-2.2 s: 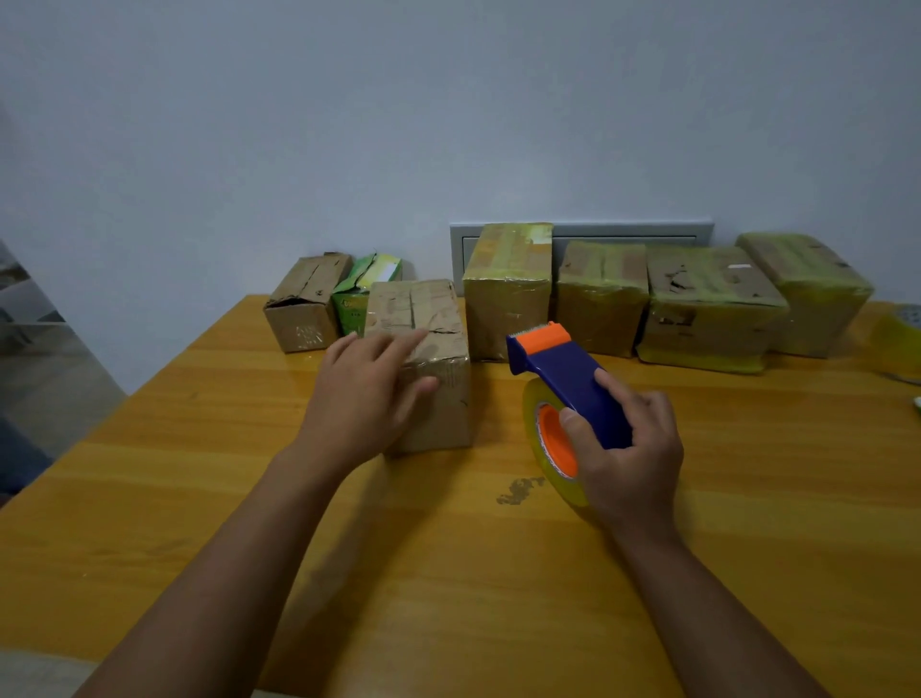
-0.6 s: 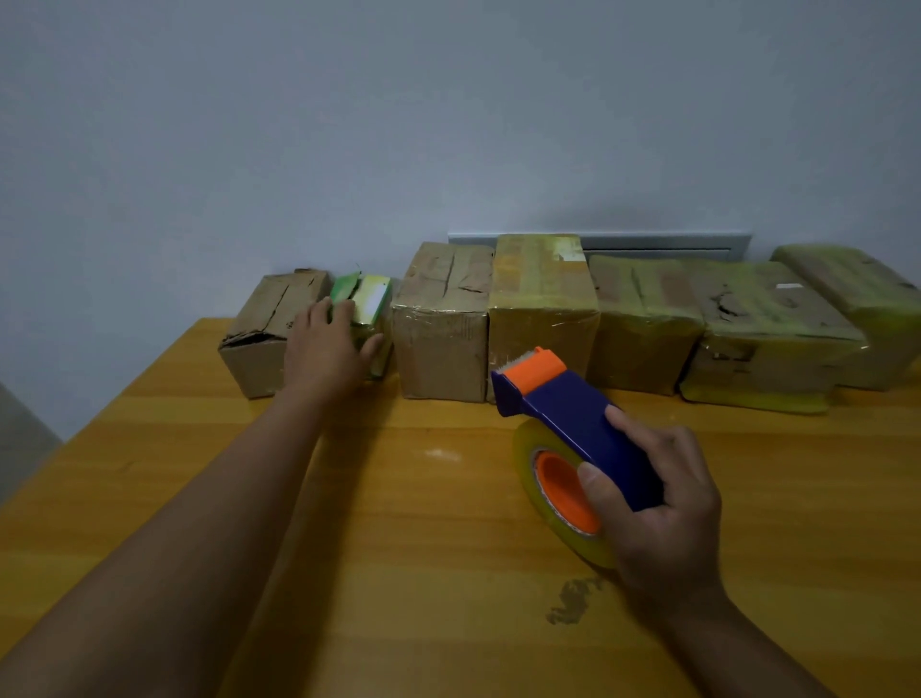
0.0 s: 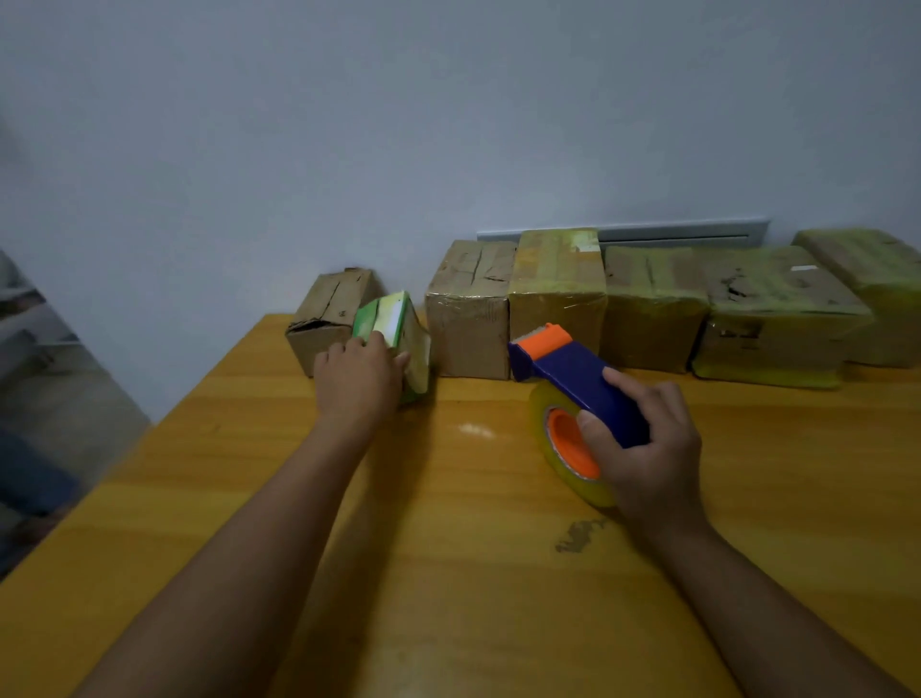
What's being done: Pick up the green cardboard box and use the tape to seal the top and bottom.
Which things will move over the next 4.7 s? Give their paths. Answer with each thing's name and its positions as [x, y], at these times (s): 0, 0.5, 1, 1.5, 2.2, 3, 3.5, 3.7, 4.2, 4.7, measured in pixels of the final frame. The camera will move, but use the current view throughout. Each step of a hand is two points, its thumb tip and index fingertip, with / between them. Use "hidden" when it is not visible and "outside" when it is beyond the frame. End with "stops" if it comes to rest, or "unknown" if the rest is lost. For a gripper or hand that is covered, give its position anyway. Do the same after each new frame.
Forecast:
small green cardboard box: [394, 343] [453, 457] [537, 480] [530, 483] stops
blue and orange tape dispenser with tape roll: [578, 407] [630, 421] [758, 497] [734, 507] [755, 535] [760, 512] [730, 493] [727, 498] [725, 506] [702, 509]
left hand: [404, 350]/[377, 350] [413, 480]/[415, 435] [458, 468]/[519, 418] [561, 415]/[584, 435] [563, 431]/[578, 443] [461, 388]/[455, 413] [458, 401]/[455, 423] [462, 416]/[458, 439] [455, 439]/[470, 465] [464, 415]/[462, 400]
right hand: [588, 414]/[608, 368] [648, 409]/[655, 363] [839, 466]/[774, 398] [813, 498]/[760, 420] [815, 544]/[779, 452] [805, 502]/[749, 420] [758, 476]/[707, 412] [754, 481]/[704, 417] [759, 494]/[712, 426] [730, 493]/[695, 430]

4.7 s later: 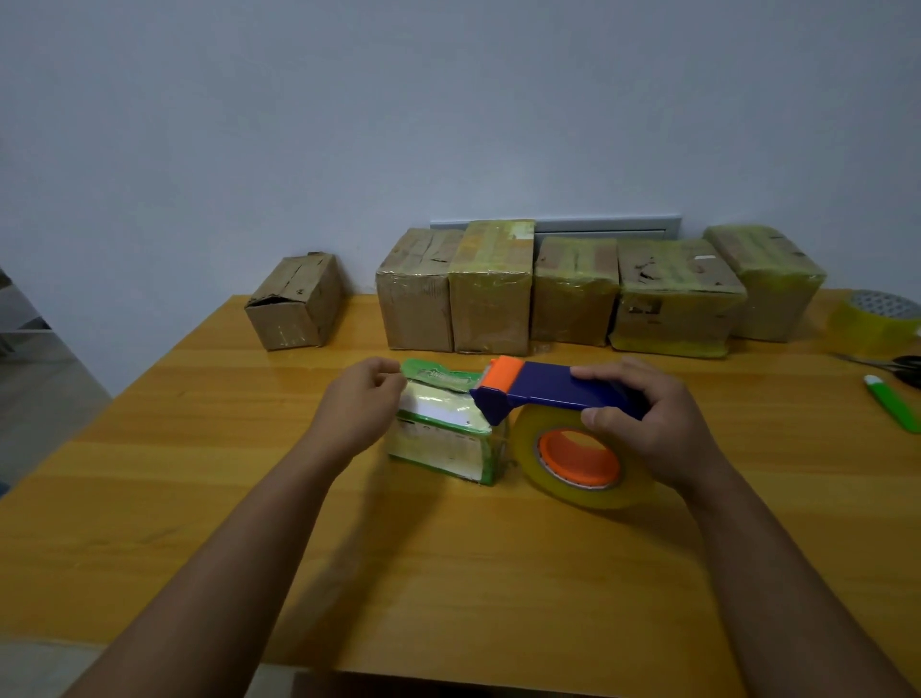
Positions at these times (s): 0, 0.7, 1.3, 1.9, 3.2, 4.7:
small green cardboard box: [446, 422] [408, 409] [415, 409] [418, 407] [395, 396] [430, 388]
blue and orange tape dispenser with tape roll: [568, 427] [516, 426] [552, 439] [571, 455] [542, 414] [543, 411]
left hand: [397, 368]/[399, 358] [446, 425]/[430, 368] [441, 431]/[428, 364] [434, 423]/[427, 363] [431, 403]/[413, 362] [436, 375]/[444, 348]
right hand: [585, 412]/[570, 370] [527, 416]/[521, 371] [557, 431]/[543, 386] [576, 443]/[558, 399] [540, 384]/[550, 350] [580, 400]/[564, 360]

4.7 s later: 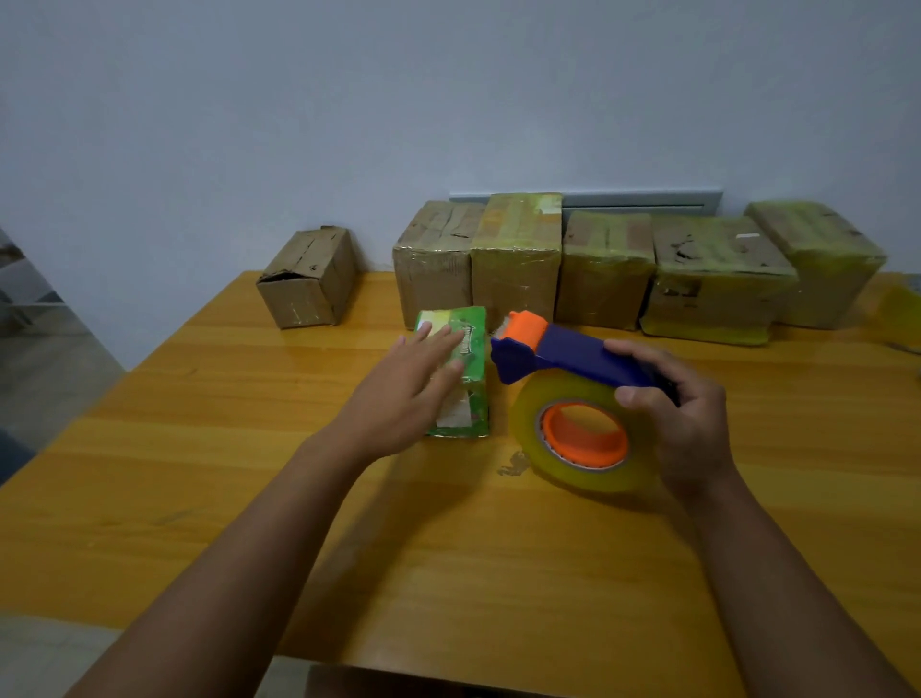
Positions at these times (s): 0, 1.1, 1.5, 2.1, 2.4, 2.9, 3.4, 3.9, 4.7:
small green cardboard box: [453, 373] [451, 374] [451, 374] [451, 374] [451, 374] [451, 374] [463, 368] [417, 356] [415, 348]
blue and orange tape dispenser with tape roll: [578, 402] [555, 408] [585, 422] [597, 402] [598, 398] [592, 398] [594, 399] [527, 395] [518, 406]
left hand: [460, 359]/[468, 331] [432, 341]/[433, 356] [387, 349]/[392, 363] [397, 351]/[400, 369] [401, 364]/[407, 381] [387, 358]/[366, 348] [478, 416]/[453, 348] [413, 392]/[419, 361] [418, 388]/[412, 350]
right hand: [623, 391]/[603, 346] [586, 411]/[565, 353] [594, 434]/[578, 369] [604, 391]/[597, 345] [610, 380]/[589, 343] [602, 385]/[581, 344] [604, 385]/[585, 343] [522, 374]/[524, 335] [510, 389]/[509, 351]

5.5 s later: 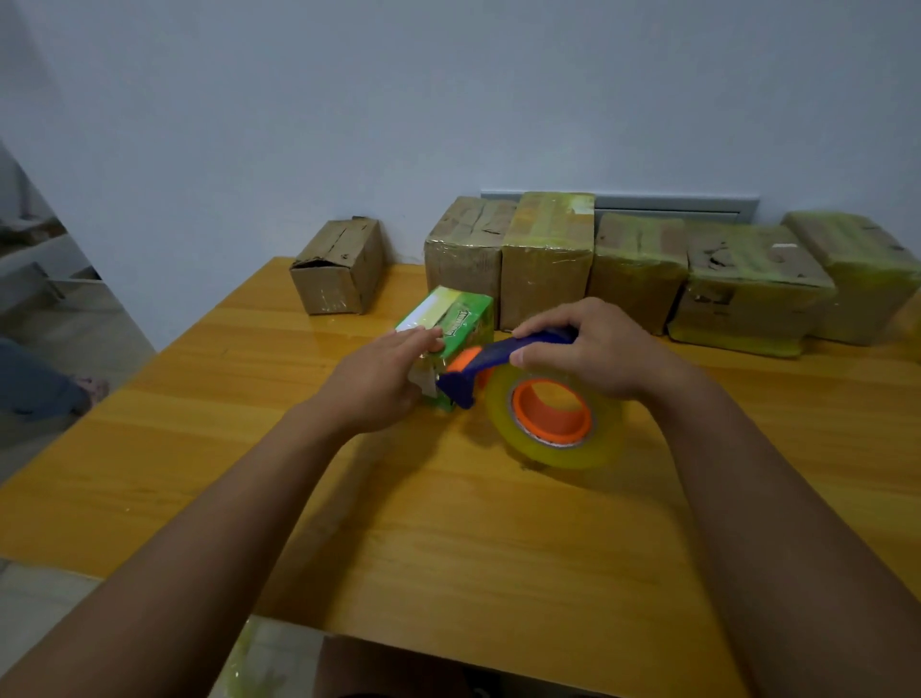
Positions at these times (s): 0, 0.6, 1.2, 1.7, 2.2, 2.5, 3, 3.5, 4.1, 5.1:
small green cardboard box: [445, 343] [431, 342] [423, 343] [427, 352] [423, 354] [415, 353] [415, 352] [415, 354] [420, 360] [404, 365]
blue and orange tape dispenser with tape roll: [538, 390] [573, 385] stops
left hand: [418, 384]/[444, 332] [458, 335]/[438, 348] [467, 356]/[449, 346] [452, 358]/[444, 343] [472, 347]/[446, 343] [456, 344]/[439, 338] [452, 369]/[440, 343] [447, 369]/[442, 337] [440, 364]/[436, 349] [455, 364]/[438, 353]
right hand: [507, 361]/[505, 345] [577, 361]/[588, 328] [573, 368]/[596, 330] stops

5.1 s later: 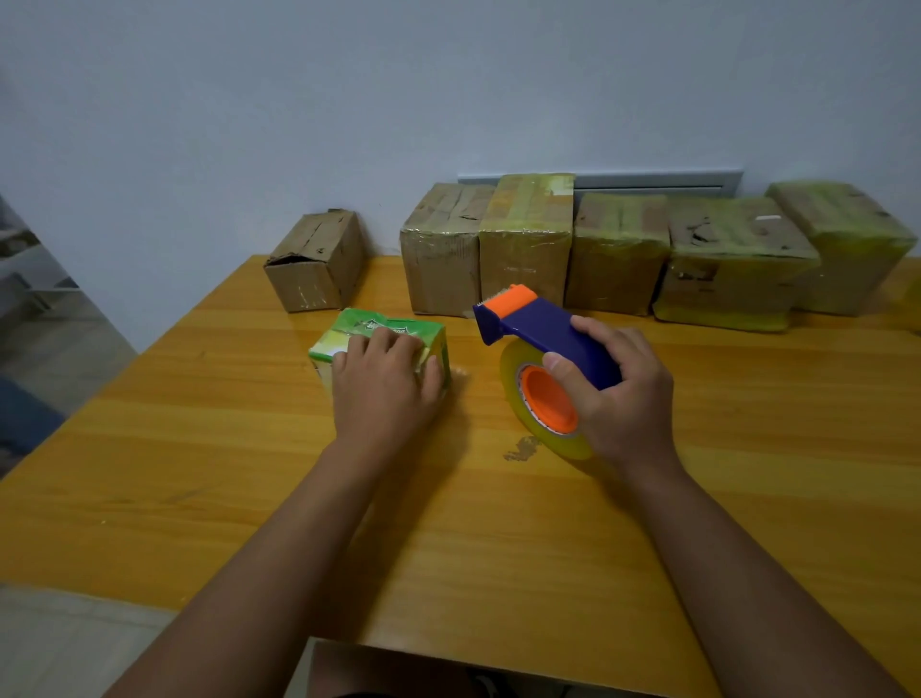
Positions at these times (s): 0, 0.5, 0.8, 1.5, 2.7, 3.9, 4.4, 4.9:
small green cardboard box: [380, 360] [379, 368] [380, 369] [383, 371] [392, 359] [427, 349] [432, 357] [423, 366]
left hand: [432, 356]/[415, 346] [442, 384]/[423, 329] [437, 375]/[428, 322] [409, 366]/[421, 334] [437, 357]/[424, 347] [432, 356]/[426, 342] [411, 364]/[424, 349] [390, 350]/[413, 349]
right hand: [551, 356]/[577, 316] [552, 357]/[576, 316] [555, 357]/[579, 314] [553, 356]/[577, 315] [555, 356]/[579, 315] [565, 353]/[586, 314] [566, 358]/[579, 317] [584, 364]/[573, 315]

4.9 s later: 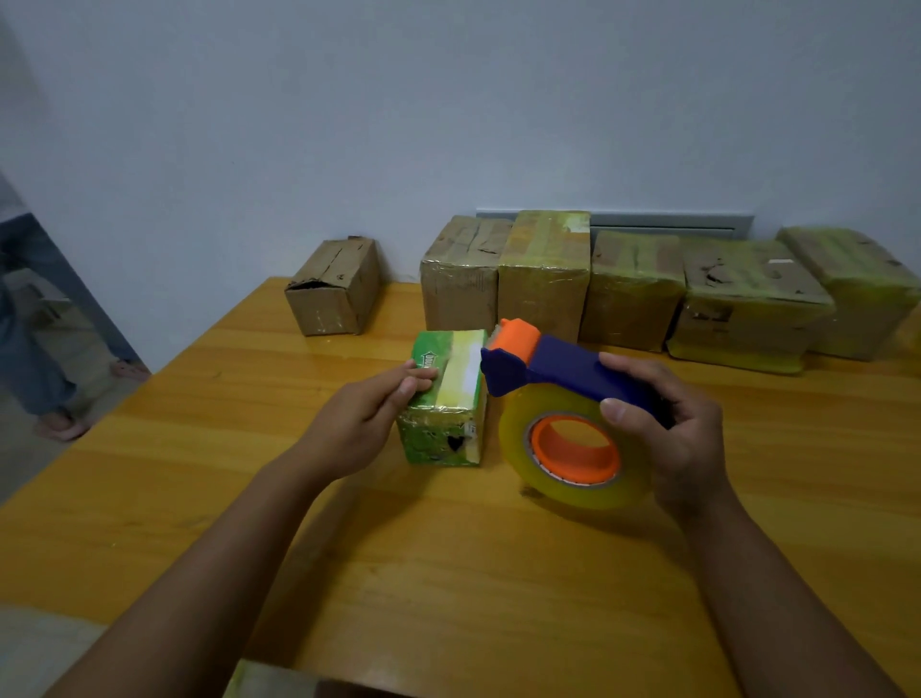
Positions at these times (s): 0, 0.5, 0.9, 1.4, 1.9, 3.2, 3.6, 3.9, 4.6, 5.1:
small green cardboard box: [443, 397] [443, 402] [443, 402] [443, 402] [443, 402] [432, 369] [418, 372] [416, 368] [418, 370] [398, 372]
blue and orange tape dispenser with tape roll: [573, 413] [557, 425] [556, 425] [572, 429] [572, 420] [521, 430] [530, 432] [501, 437] [555, 420] [541, 404]
left hand: [412, 381]/[433, 380] [451, 356]/[462, 385] [447, 377]/[453, 389] [380, 359]/[384, 371] [398, 391]/[392, 409] [432, 415]/[420, 375] [413, 409]/[409, 372] [386, 390]/[411, 365] [433, 383]/[410, 375] [428, 401]/[405, 382]
right hand: [611, 406]/[599, 356] [595, 425]/[582, 369] [590, 425]/[581, 365] [596, 427]/[574, 368] [578, 404]/[554, 366] [524, 417]/[517, 375] [514, 410]/[507, 377] [453, 407]/[455, 394] [560, 388]/[565, 358] [546, 392]/[562, 352]

